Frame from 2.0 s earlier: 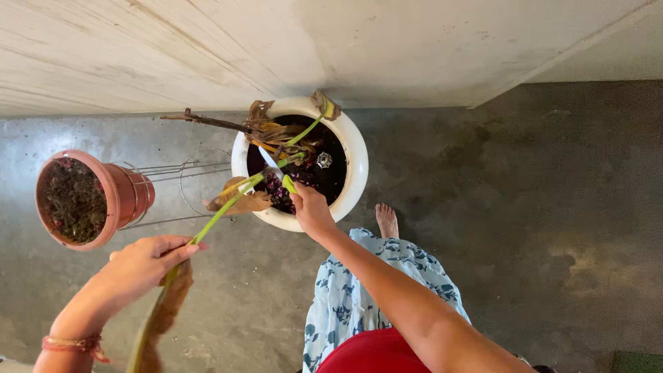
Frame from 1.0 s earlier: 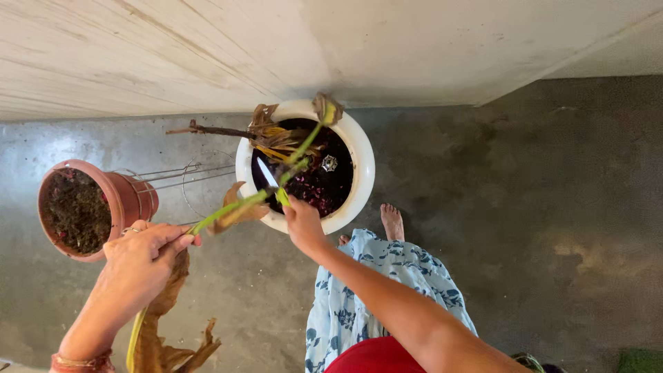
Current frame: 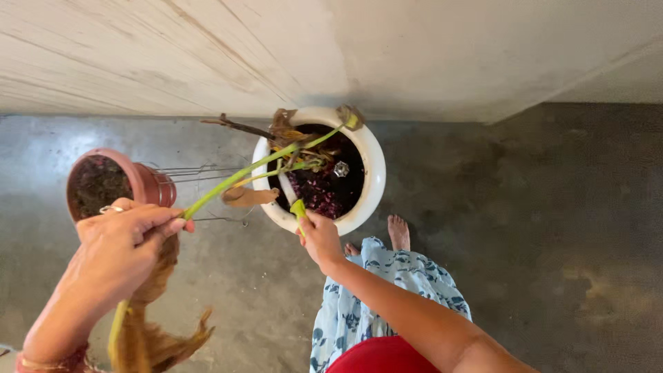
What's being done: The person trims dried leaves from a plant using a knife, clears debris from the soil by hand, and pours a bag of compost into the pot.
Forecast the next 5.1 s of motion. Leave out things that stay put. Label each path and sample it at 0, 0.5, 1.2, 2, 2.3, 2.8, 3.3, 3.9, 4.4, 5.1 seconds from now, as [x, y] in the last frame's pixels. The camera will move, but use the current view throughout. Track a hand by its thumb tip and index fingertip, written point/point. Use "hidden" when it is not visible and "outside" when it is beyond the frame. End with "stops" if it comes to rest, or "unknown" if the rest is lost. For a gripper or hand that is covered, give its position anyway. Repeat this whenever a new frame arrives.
green-handled knife: [295, 205] [364, 198] [368, 172] [282, 135] [210, 124] [379, 208] [400, 223] [412, 214] [408, 206] [379, 188]
long withered leaf with yellow-green stalk: [157, 259] [120, 256] outside outside [18, 95] stops
left hand: [178, 227]/[179, 225] [127, 230]/[129, 225] outside outside [32, 137]/[16, 114] [125, 232]/[104, 213] [179, 262]/[169, 239] [180, 266]/[174, 248] [185, 267]/[178, 250] [181, 263]/[173, 249]
right hand: [300, 218]/[297, 229] [371, 216]/[362, 211] [378, 205]/[382, 185] [286, 191]/[303, 156] [230, 164]/[239, 127] [376, 235]/[390, 218] [400, 243]/[412, 231] [414, 234]/[423, 222] [413, 226]/[420, 214] [385, 206]/[391, 194]

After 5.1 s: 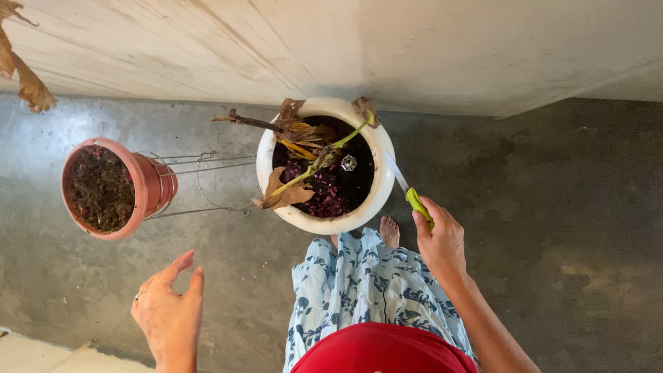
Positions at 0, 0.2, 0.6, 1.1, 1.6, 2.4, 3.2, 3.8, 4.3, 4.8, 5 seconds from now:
green-handled knife: [409, 192] [390, 186] [354, 190] [357, 194] [372, 206] [408, 233] [399, 231] [336, 188] [350, 172] [384, 185] [396, 201]
left hand: [199, 272]/[190, 256] [210, 256]/[201, 237] [250, 226]/[246, 204] [258, 246]/[257, 225] [264, 265]/[266, 243] [290, 300]/[294, 277] [286, 318]/[289, 295] [280, 309]/[278, 288] [267, 242]/[244, 218] [273, 180]/[269, 170] [308, 140]/[306, 136]
right hand: [416, 211]/[422, 198] [398, 205]/[403, 190] [364, 208]/[365, 192] [371, 215]/[371, 200] [384, 227]/[385, 211] [421, 257]/[420, 237] [409, 254]/[410, 233] [353, 206]/[348, 190] [364, 191]/[361, 173] [395, 207]/[394, 188] [407, 225]/[407, 207]

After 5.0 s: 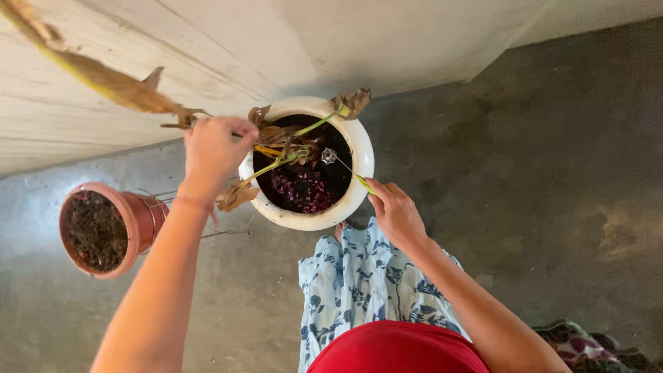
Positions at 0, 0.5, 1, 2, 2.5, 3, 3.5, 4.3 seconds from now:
green-handled knife: [355, 175] [386, 210] [366, 201] [282, 171] [279, 165] [281, 181] [361, 211] [349, 208]
curled withered leaf with green stalk: [347, 106] [347, 106] [341, 109] [282, 55] [286, 52] [280, 24] outside outside
left hand: [253, 134]/[253, 131] [316, 117]/[302, 113] [302, 136]/[290, 126] [268, 142]/[262, 137] [267, 145]/[265, 140] [259, 109]/[252, 104] [30, 112]/[28, 94] outside
right hand: [370, 196]/[367, 178] [396, 232]/[397, 214] [372, 221]/[372, 205] [289, 181]/[283, 176] [286, 174]/[281, 170] [289, 190]/[282, 182] [373, 228]/[371, 211] [357, 233]/[363, 216]

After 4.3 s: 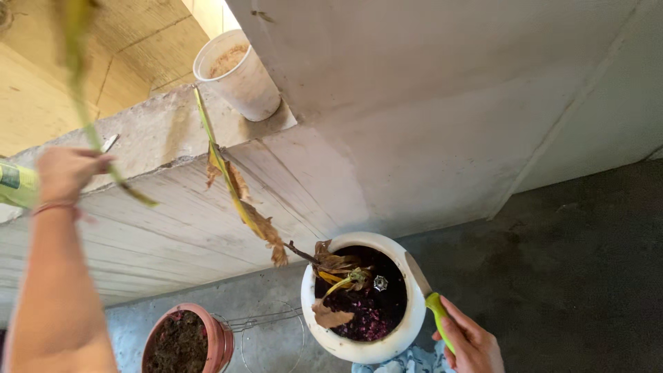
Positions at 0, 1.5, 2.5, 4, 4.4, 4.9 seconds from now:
green-handled knife: [431, 297] [424, 286] [396, 268] [393, 261] [382, 264] [401, 249]
curled withered leaf with green stalk: [77, 62] [173, 201] stops
left hand: [113, 157]/[104, 160] [313, 317]/[293, 296] [323, 334]/[308, 318] [313, 338]/[298, 322] [339, 311]/[327, 290] [329, 333]/[305, 311]
right hand: [446, 320]/[444, 305] [436, 298]/[430, 283] [405, 272]/[400, 266] [405, 265]/[399, 257] [395, 264]/[388, 262] [415, 253]/[408, 249]

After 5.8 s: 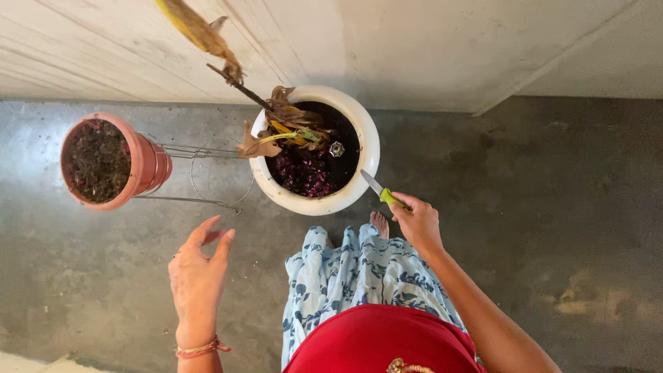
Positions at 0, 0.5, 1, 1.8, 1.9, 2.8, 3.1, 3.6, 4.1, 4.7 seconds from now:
green-handled knife: [383, 194] [343, 225] [282, 260] [214, 213] [216, 211] [215, 261] [224, 257] [234, 244] [239, 244] [224, 235]
left hand: [229, 235]/[213, 218] [150, 295]/[133, 273] [108, 309]/[102, 288] [92, 245]/[90, 228] [91, 229]/[90, 212] [123, 200]/[132, 189] [147, 205]/[154, 194] [212, 170]/[208, 142] [241, 170]/[244, 170] [213, 175]/[220, 167]
right hand: [391, 203]/[393, 194] [354, 234]/[359, 221] [290, 274]/[299, 258] [223, 229]/[233, 213] [223, 227]/[234, 212] [210, 276]/[229, 272] [218, 276]/[237, 272] [229, 264]/[248, 259] [236, 264]/[256, 260] [212, 259]/[227, 251]

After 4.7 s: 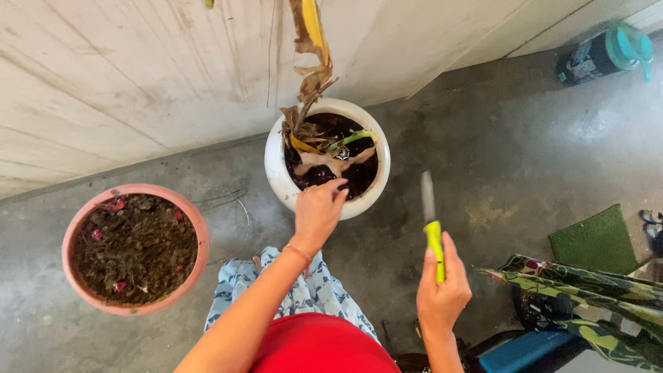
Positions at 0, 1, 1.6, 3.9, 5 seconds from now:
green-handled knife: [432, 225] [297, 176] outside outside hidden
green compost bag: hidden outside outside [14, 185] [615, 301]
left hand: [346, 192]/[344, 183] [304, 224]/[296, 196] outside outside outside
right hand: [430, 252]/[442, 236] [315, 225]/[317, 193] [297, 195]/[320, 137] [333, 308]/[341, 273] [545, 317]/[584, 283]

